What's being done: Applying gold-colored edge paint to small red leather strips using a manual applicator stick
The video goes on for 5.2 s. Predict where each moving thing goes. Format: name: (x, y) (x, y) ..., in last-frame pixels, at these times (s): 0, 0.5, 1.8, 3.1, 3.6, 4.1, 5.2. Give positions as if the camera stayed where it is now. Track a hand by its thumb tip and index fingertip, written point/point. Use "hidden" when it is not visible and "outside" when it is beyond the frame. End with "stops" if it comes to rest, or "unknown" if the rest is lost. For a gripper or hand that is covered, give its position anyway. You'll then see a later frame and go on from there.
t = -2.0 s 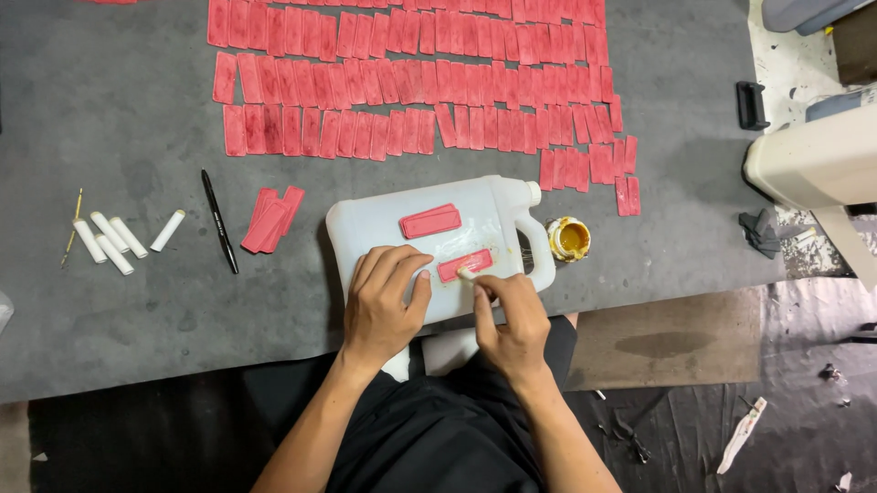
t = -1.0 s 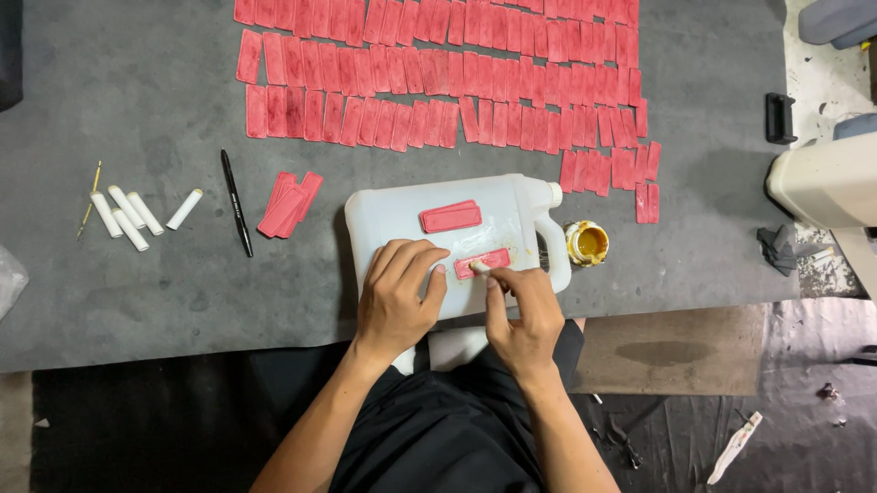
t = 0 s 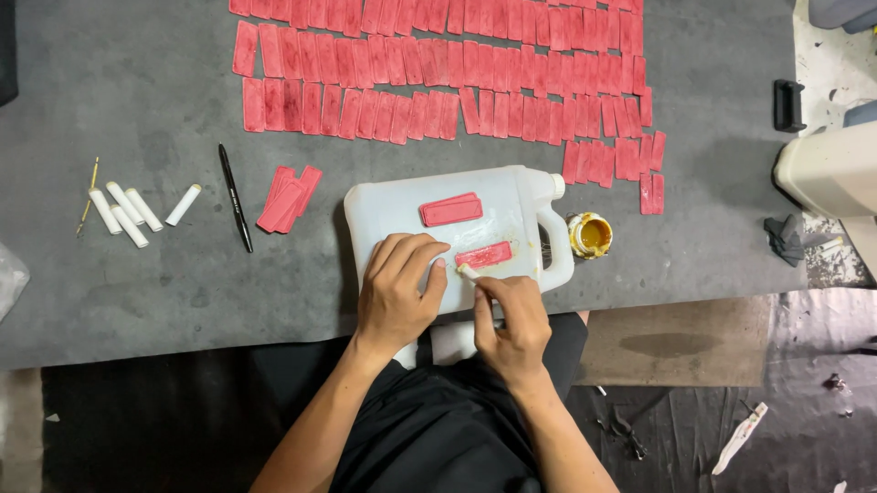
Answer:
white applicator stick: (471, 274) (523, 255) (512, 249) (503, 272) (512, 264) (503, 265) (480, 287)
right hand: (483, 282)/(474, 281) (533, 264)/(527, 263) (522, 255)/(516, 252) (504, 286)/(497, 285) (514, 275)/(508, 274) (505, 276)/(500, 276) (477, 294)/(470, 296)

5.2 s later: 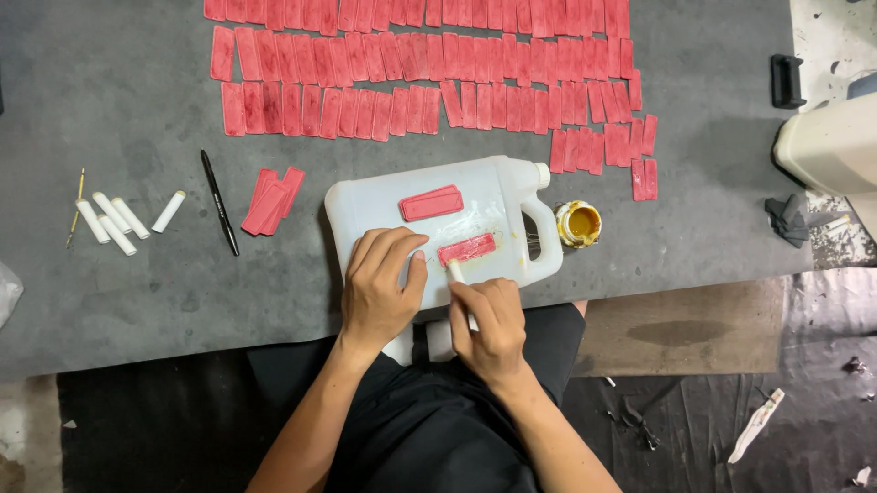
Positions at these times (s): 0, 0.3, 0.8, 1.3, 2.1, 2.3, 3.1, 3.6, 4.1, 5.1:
white applicator stick: (459, 279) (444, 285) (540, 288) (551, 286) (628, 301) (650, 310) (651, 272) (647, 280) (629, 277) (596, 273)
red leather strip: (466, 249) (466, 249) (466, 249) (470, 254) (620, 221) (622, 188) (610, 185) (626, 183) stops
red leather strip: (432, 203) (432, 203) (432, 203) (432, 203) (432, 203) (432, 203) (432, 203) (432, 203) (455, 196) (460, 236)
left hand: (416, 250)/(426, 240) (407, 250)/(425, 241) (424, 272)/(444, 249) (447, 264)/(455, 260) (620, 194)/(627, 194) (623, 162)/(627, 175) (601, 165)/(607, 168) (632, 159)/(632, 156) (474, 163)/(470, 198) (468, 259)/(453, 222)
right hand: (457, 286)/(449, 288) (443, 298)/(435, 299) (545, 297)/(542, 295) (555, 294)/(555, 293) (633, 310)/(634, 306) (656, 322)/(656, 316) (656, 281)/(657, 276) (654, 290)/(655, 285) (639, 287)/(641, 282) (607, 283)/(612, 277)

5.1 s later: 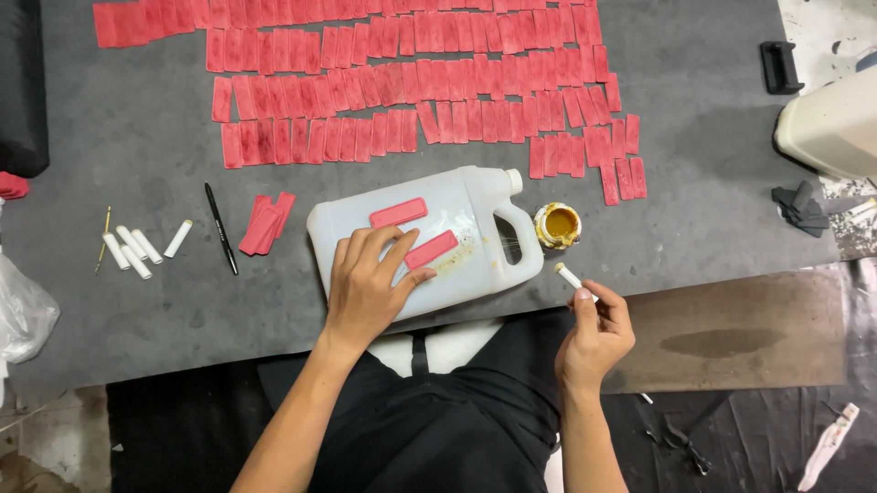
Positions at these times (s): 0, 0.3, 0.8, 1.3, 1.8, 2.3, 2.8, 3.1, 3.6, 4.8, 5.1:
white applicator stick: (571, 278) (583, 243) (568, 223) (582, 255) (583, 256) (443, 256) (439, 259) (431, 256) (415, 265) (415, 256) (427, 260)
left hand: (434, 270)/(416, 236) (427, 262)/(423, 246) (429, 261)/(431, 246) (413, 253)/(418, 238) (407, 259)/(421, 251) (398, 258)/(415, 247) (390, 252)/(406, 243) (383, 247)/(398, 238) stops
right hand: (582, 288)/(589, 282) (590, 249)/(594, 241) (572, 221)/(570, 216) (592, 252)/(588, 250) (593, 255)/(593, 249) (451, 263)/(449, 258) (448, 265)/(441, 262) (440, 261)/(433, 259) (425, 268)/(420, 267) (431, 260)/(420, 260) (438, 270)/(427, 267)

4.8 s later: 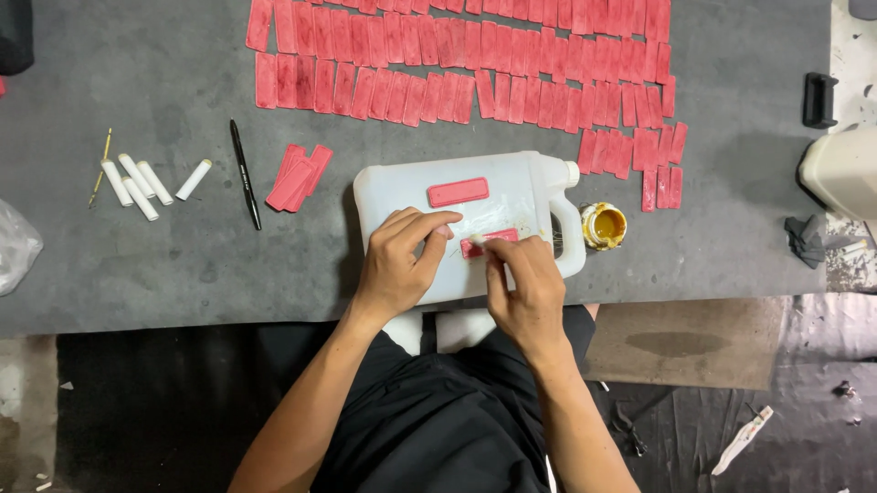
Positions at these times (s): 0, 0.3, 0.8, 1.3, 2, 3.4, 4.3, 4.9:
white applicator stick: (478, 242) (491, 249) (503, 243) (486, 239) (522, 246) (533, 248) (527, 247) (585, 279)
left hand: (440, 224)/(460, 220) (440, 224)/(460, 221) (441, 225)/(461, 222) (441, 224)/(461, 221) (441, 224)/(461, 221) (450, 225)/(466, 221) (449, 225)/(467, 220) (467, 255)/(492, 246)
right hand: (493, 250)/(484, 249) (500, 260)/(491, 257) (512, 247)/(506, 246) (495, 248)/(489, 243) (533, 252)/(526, 252) (543, 262)/(536, 259) (532, 262)/(526, 262) (600, 287)/(598, 282)

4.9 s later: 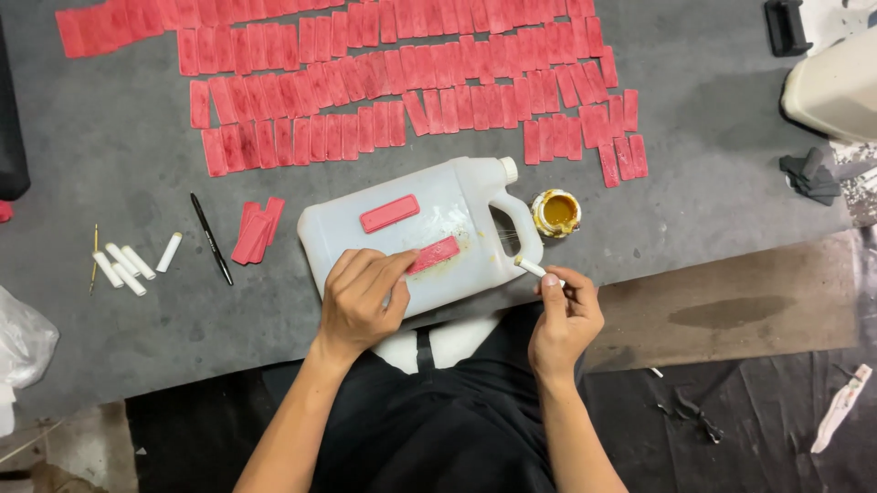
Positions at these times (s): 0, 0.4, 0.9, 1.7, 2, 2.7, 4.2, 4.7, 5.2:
white applicator stick: (536, 270) (559, 271) (579, 270) (656, 286) (661, 284) (616, 267) (591, 222) (569, 203) (586, 220)
red leather strip: (433, 255) (435, 258) (465, 275) (593, 174) stops
red leather strip: (389, 214) (389, 214) (389, 214) (389, 214) (389, 214) hidden (429, 248) stops
left hand: (396, 271)/(417, 257) (408, 266)/(423, 245) (435, 262)/(449, 245) (590, 149)/(608, 145) (594, 147)/(611, 152) (491, 147)/(502, 139) (412, 267)/(415, 257) (417, 267)/(417, 252) (401, 259)/(407, 246)
right hand: (551, 274)/(550, 270) (573, 275)/(572, 270) (592, 276)/(592, 270) (668, 294)/(670, 287) (673, 293)/(674, 287) (630, 278)/(631, 267) (595, 228)/(601, 217) (573, 205)/(570, 199) (594, 219)/(589, 214)

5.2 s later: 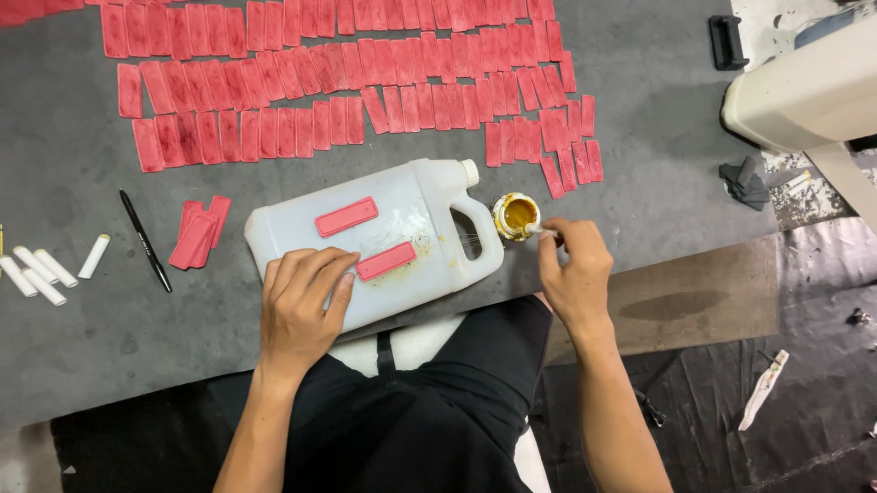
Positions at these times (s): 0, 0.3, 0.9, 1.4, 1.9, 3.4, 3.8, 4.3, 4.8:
white applicator stick: (540, 230) (549, 243) (445, 252) (369, 276) (363, 265) (372, 277) (370, 272) (403, 248) (401, 249)
left hand: (351, 271)/(357, 258) (348, 272)/(355, 260) (341, 275)/(349, 259) (332, 274)/(340, 258) (322, 273)/(332, 258) stops
right hand: (547, 229)/(543, 224) (561, 245)/(556, 238) (461, 262)/(460, 249) (375, 283)/(370, 280) (374, 273)/(368, 271) (387, 279)/(377, 280) (384, 278)/(374, 276) (419, 250)/(410, 249) (413, 253)/(405, 250)

